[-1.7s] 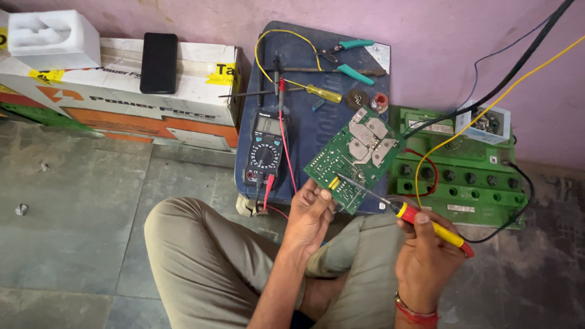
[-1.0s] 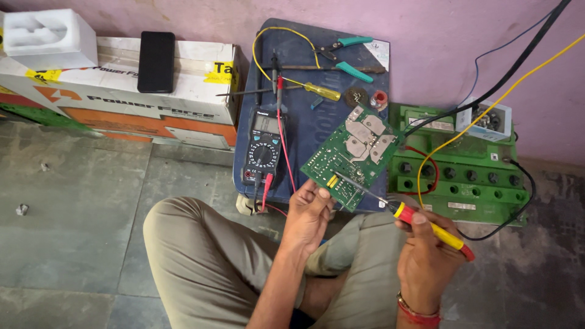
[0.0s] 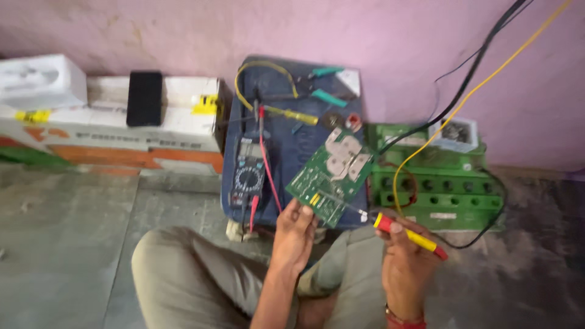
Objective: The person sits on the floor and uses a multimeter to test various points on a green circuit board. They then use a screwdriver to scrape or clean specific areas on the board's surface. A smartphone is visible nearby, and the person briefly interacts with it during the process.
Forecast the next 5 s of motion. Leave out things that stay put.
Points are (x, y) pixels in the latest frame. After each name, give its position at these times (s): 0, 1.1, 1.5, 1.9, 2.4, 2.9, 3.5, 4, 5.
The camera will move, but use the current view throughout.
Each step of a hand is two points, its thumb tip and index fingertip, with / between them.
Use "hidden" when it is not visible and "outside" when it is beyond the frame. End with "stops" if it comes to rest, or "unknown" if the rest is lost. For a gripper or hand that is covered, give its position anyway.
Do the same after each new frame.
green circuit board: (331, 177) (328, 179) (325, 182) (322, 186) (321, 190) (336, 185) (349, 193) (335, 190) (337, 190)
red and yellow soldering iron: (388, 225) outside hidden hidden hidden hidden hidden hidden hidden
thin metal file: (245, 119) (245, 119) (245, 119) (245, 119) (222, 122) (375, 184) (350, 227) (336, 225) (335, 220)
left hand: (308, 207)/(311, 194) (308, 208)/(313, 192) (305, 209)/(310, 193) (307, 211)/(309, 197) (311, 208)/(313, 197) (324, 222)/(323, 196) (347, 242)/(340, 208) (327, 235)/(327, 206) (329, 232)/(329, 217)
right hand: (398, 228)/(400, 221) outside outside (259, 111)/(261, 99) (203, 110)/(204, 103) (371, 220)/(374, 203) (351, 261)/(353, 238) (331, 260)/(331, 235) (331, 253)/(329, 228)

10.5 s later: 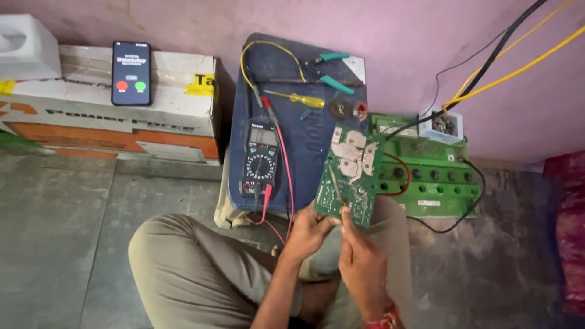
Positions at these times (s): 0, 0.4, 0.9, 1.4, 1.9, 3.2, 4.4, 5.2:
thin metal file: (341, 201) (359, 207) (402, 210) (398, 217) (394, 216) (394, 219) (399, 197) (380, 216)
left hand: (340, 219)/(339, 206) (341, 220)/(340, 204) (328, 225)/(327, 225) (206, 220)/(216, 205) (129, 111)/(125, 70) (179, 222)/(189, 229) (353, 241)/(330, 207) (398, 240)/(382, 206)
right hand: (345, 234)/(345, 210) (355, 233)/(362, 212) (388, 220)/(386, 217) (388, 220)/(388, 218) (388, 217)/(388, 216) (386, 221)/(384, 221) (385, 216)/(380, 212) (379, 241)/(376, 235)

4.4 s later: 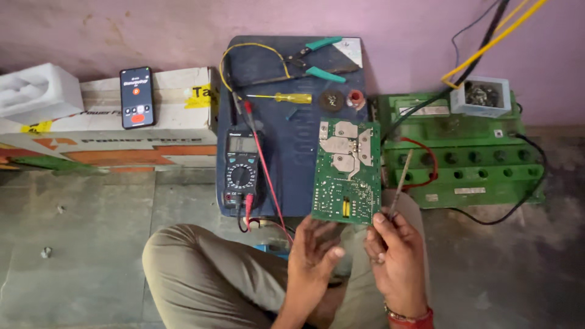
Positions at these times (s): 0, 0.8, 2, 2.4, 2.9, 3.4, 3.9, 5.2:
green circuit board: (347, 172) (344, 183) (343, 186) (343, 186) (348, 184) (360, 196) (366, 199) (374, 201)
thin metal file: (397, 196) (381, 217) (373, 218) (374, 218) (374, 217) (393, 232) hidden hidden
left hand: (342, 249)/(318, 212) (376, 252)/(354, 213) (370, 248)/(352, 211) (373, 248)/(352, 209) (372, 249)/(353, 210) (371, 264)/(360, 227) (370, 266)/(355, 226) (366, 263)/(353, 226)
right hand: (380, 219)/(376, 214) (381, 246)/(376, 239) (368, 248)/(363, 243) (367, 247)/(361, 242) (369, 247)/(367, 241) (405, 233)/(386, 219) (392, 226)/(382, 211) (405, 230)/(390, 224)

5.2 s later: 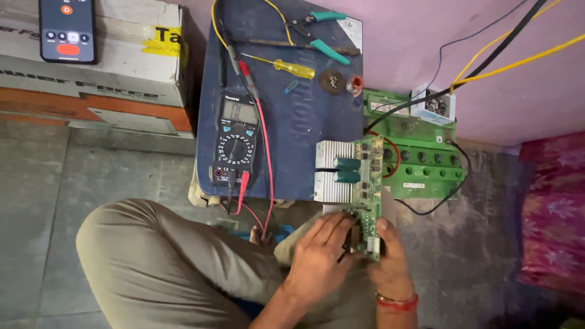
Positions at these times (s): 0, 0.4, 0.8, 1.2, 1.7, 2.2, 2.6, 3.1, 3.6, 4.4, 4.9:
thin metal file: hidden hidden (494, 238) (460, 276) (424, 275) (422, 271) (433, 263) (420, 274) (414, 275) (427, 275) (426, 273)
left hand: (355, 256)/(350, 220) (357, 258)/(352, 220) (350, 263)/(350, 222) (344, 262)/(346, 225) (344, 263)/(347, 226) (357, 259)/(345, 218) (361, 256)/(365, 195) (361, 251)/(344, 194) (364, 248)/(335, 196) (361, 251)/(332, 194) (358, 249)/(333, 193)
right hand: (381, 223)/(365, 216) (391, 221)/(367, 217) (473, 247)/(461, 242) (422, 263)/(420, 255) (379, 256)/(382, 248) (392, 255)/(383, 246) (404, 247)/(391, 235) (393, 255)/(385, 244) (391, 254)/(380, 241) (397, 257)/(376, 240) (393, 247)/(374, 234)

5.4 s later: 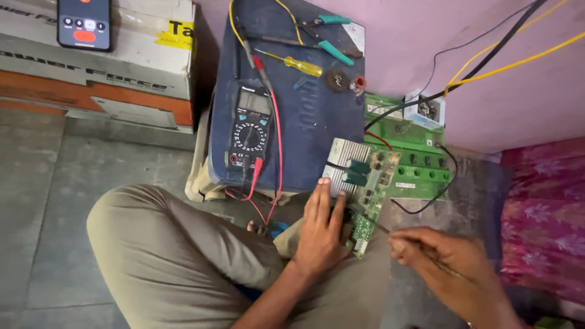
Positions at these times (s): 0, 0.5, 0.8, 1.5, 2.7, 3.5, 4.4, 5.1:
thin metal file: (425, 256) (420, 266) (416, 265) (406, 265) (385, 277) (399, 278) (391, 283) (393, 283)
left hand: (344, 232)/(342, 191) (343, 234)/(351, 195) (342, 228)/(350, 196) (338, 233)/(347, 198) (332, 232)/(347, 199) (334, 236)/(348, 202) (339, 237)/(348, 200) (346, 237)/(347, 199)
right hand: (401, 249)/(392, 236) (398, 262)/(393, 247) (394, 261)/(389, 242) (388, 265)/(382, 253) (373, 279)/(370, 261) (383, 277)/(378, 259) (374, 284)/(368, 265) (373, 282)/(368, 265)

